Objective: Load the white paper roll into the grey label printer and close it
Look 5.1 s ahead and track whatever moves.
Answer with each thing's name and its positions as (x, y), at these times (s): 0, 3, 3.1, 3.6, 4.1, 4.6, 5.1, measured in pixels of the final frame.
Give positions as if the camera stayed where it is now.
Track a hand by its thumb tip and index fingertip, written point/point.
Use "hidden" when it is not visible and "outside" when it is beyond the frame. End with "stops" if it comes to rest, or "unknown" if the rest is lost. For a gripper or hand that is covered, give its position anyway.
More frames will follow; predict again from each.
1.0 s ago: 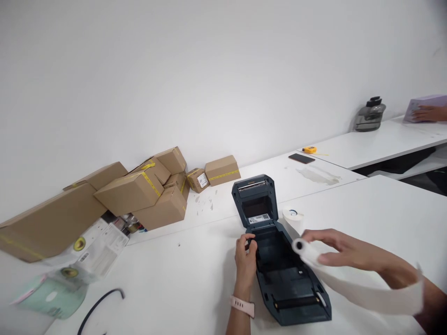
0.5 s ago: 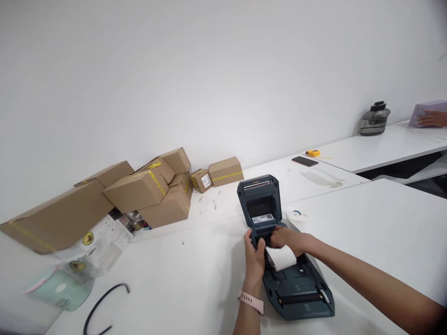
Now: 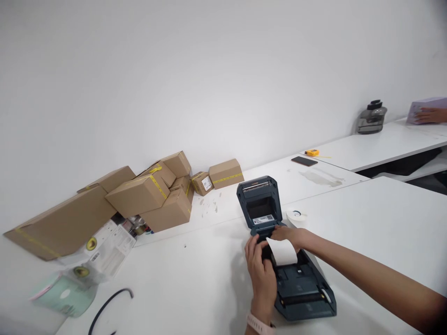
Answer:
grey label printer: (284, 261) (284, 261) (284, 261) (293, 262) (283, 256) stops
small white paper roll: (281, 249) hidden hidden (283, 258) (283, 258) (280, 259) (288, 263)
right hand: (271, 254)/(267, 247) (306, 283)/(292, 271) (309, 291)/(294, 273) (302, 232)/(288, 210) (267, 174)/(261, 171) (277, 255)/(276, 260) (286, 266)/(278, 264)

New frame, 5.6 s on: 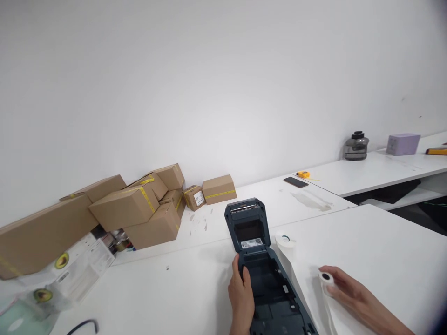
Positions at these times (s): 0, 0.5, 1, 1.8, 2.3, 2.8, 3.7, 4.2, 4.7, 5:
grey label printer: (267, 281) (267, 281) (267, 281) (267, 281) (267, 286) (270, 297) (273, 299) stops
large white paper roll: (286, 247) (288, 246) (271, 282) (266, 293) stops
left hand: (245, 265)/(239, 256) (244, 266)/(242, 259) (244, 266)/(245, 264) (245, 264)/(246, 262) unknown
right hand: (328, 284)/(321, 272) (289, 252)/(281, 234) (285, 298)/(261, 270) (245, 248)/(245, 244) (250, 205)/(243, 210) outside/(283, 314) outside/(286, 311) outside/(285, 306) (287, 326)/(271, 308) (311, 331)/(296, 294)

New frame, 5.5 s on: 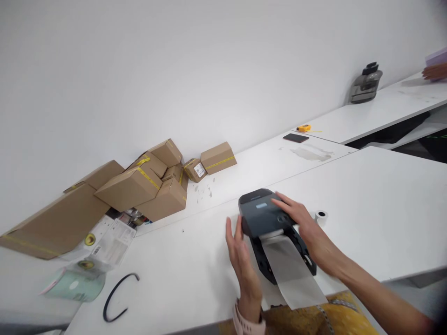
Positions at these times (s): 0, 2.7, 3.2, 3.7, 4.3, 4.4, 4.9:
small white paper roll: (321, 218) (321, 218) (274, 228) (273, 232) (270, 237) stops
right hand: (295, 222)/(273, 201) (326, 220)/(311, 211) (284, 236)/(274, 227) unknown

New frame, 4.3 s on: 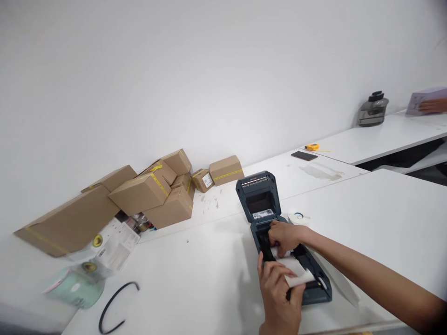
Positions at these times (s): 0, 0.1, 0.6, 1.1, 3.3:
grey label printer: (281, 247) (281, 247) (281, 247) (288, 252) (282, 250)
left hand: (295, 282)/(300, 282) (297, 284)/(305, 290) (306, 309)/(316, 316) (305, 327)/(319, 325) unknown
right hand: (282, 256)/(284, 251) (282, 256)/(284, 250) (269, 229)/(275, 233) (295, 215)/(277, 210) (303, 274)/(291, 262)

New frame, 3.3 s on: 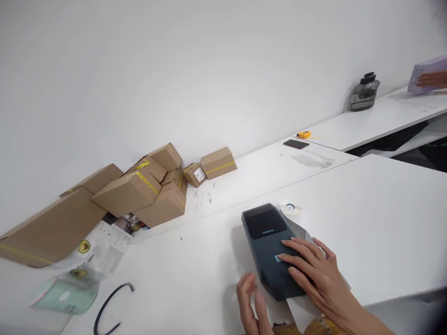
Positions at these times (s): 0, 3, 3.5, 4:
large white paper roll: (291, 211) (290, 212) (271, 232) (270, 237)
right hand: (293, 270)/(281, 258) (293, 219)/(282, 204) (277, 243)/(256, 223) (266, 252)/(253, 234)

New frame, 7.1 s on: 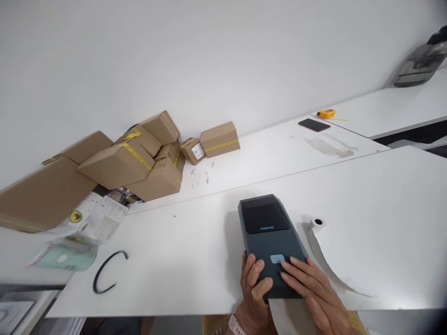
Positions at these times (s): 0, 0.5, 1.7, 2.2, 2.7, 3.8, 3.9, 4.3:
grey label printer: (272, 247) (272, 250) (274, 258) (274, 258) (277, 257) (268, 238) stops
large white paper roll: hidden hidden hidden hidden hidden (267, 234) (267, 235) (286, 235)
right hand: (306, 299)/(283, 274) (305, 297)/(282, 276) (293, 280)/(276, 266) (308, 283)/(299, 250) unknown

